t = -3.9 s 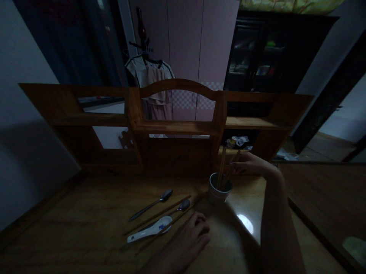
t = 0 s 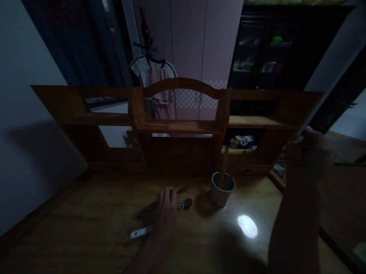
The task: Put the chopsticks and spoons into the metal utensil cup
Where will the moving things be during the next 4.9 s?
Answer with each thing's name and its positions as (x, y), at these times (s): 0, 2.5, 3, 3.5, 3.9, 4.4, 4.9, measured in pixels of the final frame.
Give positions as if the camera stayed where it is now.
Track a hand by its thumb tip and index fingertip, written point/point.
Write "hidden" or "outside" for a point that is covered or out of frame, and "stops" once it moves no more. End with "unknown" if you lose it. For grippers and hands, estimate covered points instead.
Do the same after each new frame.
pair of dark wooden chopsticks: (173, 195) (200, 218) (227, 186) (243, 171) (248, 166) (247, 171) (249, 177)
left hand: (173, 200)/(178, 191) (206, 226)/(209, 235) (201, 220)/(200, 206) (198, 214)/(199, 204) stops
right hand: (305, 131)/(301, 145) (204, 221)/(201, 215) (241, 177)/(234, 174) unknown

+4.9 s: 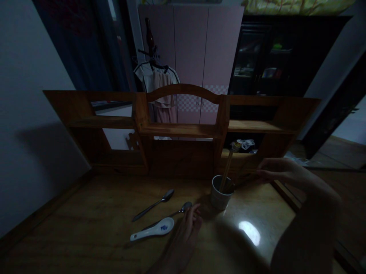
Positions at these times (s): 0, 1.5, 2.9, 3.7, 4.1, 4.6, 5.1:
metal spoon: (156, 204) (156, 204) (156, 204) (156, 204) (156, 204) (170, 198) (180, 201)
left hand: (199, 216)/(199, 207) (200, 217)/(199, 207) (200, 219)/(199, 206) (185, 210)/(183, 206) (162, 198)/(163, 193) (176, 198)/(180, 193) (179, 212)/(183, 193)

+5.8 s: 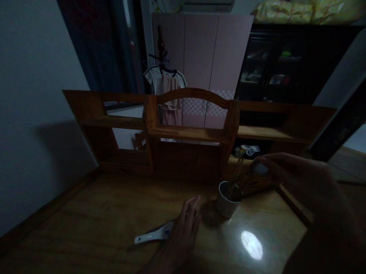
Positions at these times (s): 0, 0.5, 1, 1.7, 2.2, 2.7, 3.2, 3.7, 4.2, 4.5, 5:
metal spoon: (247, 175) (232, 182) (229, 184) stops
metal spoon: (183, 219) (183, 219) (183, 219) (183, 219) (183, 219) (186, 216) (185, 214) (183, 211) (188, 208) (196, 207) (201, 206)
left hand: (197, 216)/(199, 199) (197, 215)/(200, 200) (198, 218)/(201, 202) (198, 218)/(200, 201) (187, 217)/(188, 202) (180, 219)/(187, 214) (180, 222)/(188, 212) (185, 212)/(191, 205) (184, 213)/(191, 201) (186, 212)/(189, 203) (189, 213)/(193, 211)
right hand: (263, 164)/(260, 160) (230, 168)/(230, 175) (230, 173)/(230, 180) (219, 170)/(224, 178) (227, 167)/(231, 178) (230, 165)/(232, 173) (229, 164)/(232, 173) (212, 187)/(208, 182) (203, 210)/(195, 204) (202, 210)/(194, 203) (203, 207)/(202, 206)

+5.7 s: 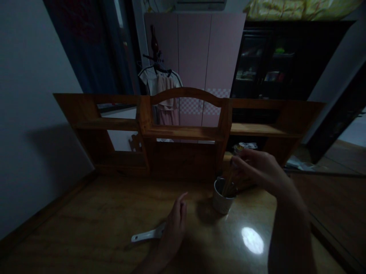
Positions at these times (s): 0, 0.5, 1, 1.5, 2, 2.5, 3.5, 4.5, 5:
metal spoon: (229, 174) (221, 177) (219, 179) (218, 185) (217, 187) (216, 188) (215, 189) (215, 189) hidden
white ceramic soup spoon: (153, 234) (153, 234) (153, 234) (153, 234) (153, 234) (153, 234) (149, 235) (246, 170) (226, 186)
left hand: (184, 206)/(185, 194) (186, 207)/(188, 197) (187, 209)/(189, 198) (187, 208)/(190, 198) (187, 209)/(189, 198) (188, 221)/(194, 214) (210, 268)/(209, 269) (209, 261)/(205, 262) (209, 259)/(205, 261)
right hand: (233, 159)/(235, 164) (219, 167)/(221, 170) (218, 170)/(220, 173) (214, 182)/(220, 185) (212, 183)/(221, 185) (208, 161)/(214, 169) (165, 241)/(160, 226) (254, 164)/(258, 171) (225, 182)/(231, 188)

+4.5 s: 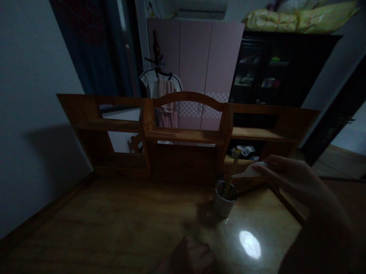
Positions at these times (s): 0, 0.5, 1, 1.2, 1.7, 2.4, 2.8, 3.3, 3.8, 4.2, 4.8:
white ceramic soup spoon: (249, 173) (229, 188) (226, 193) (225, 194) (224, 194) (223, 193) (222, 194) stops
left hand: (212, 264)/(207, 265) (212, 262)/(208, 264) (209, 261)/(208, 263) (208, 260)/(207, 262) (206, 259)/(207, 261) (207, 258)/(207, 259) stops
right hand: (256, 168)/(259, 174) (227, 185)/(233, 191) (226, 193)/(232, 197) (226, 196)/(231, 197) (225, 199)/(227, 196) (225, 194)/(229, 195) (225, 194)/(228, 196) (226, 195)/(226, 197) (227, 175)/(226, 179) (228, 172)/(219, 171) (225, 179)/(217, 180)

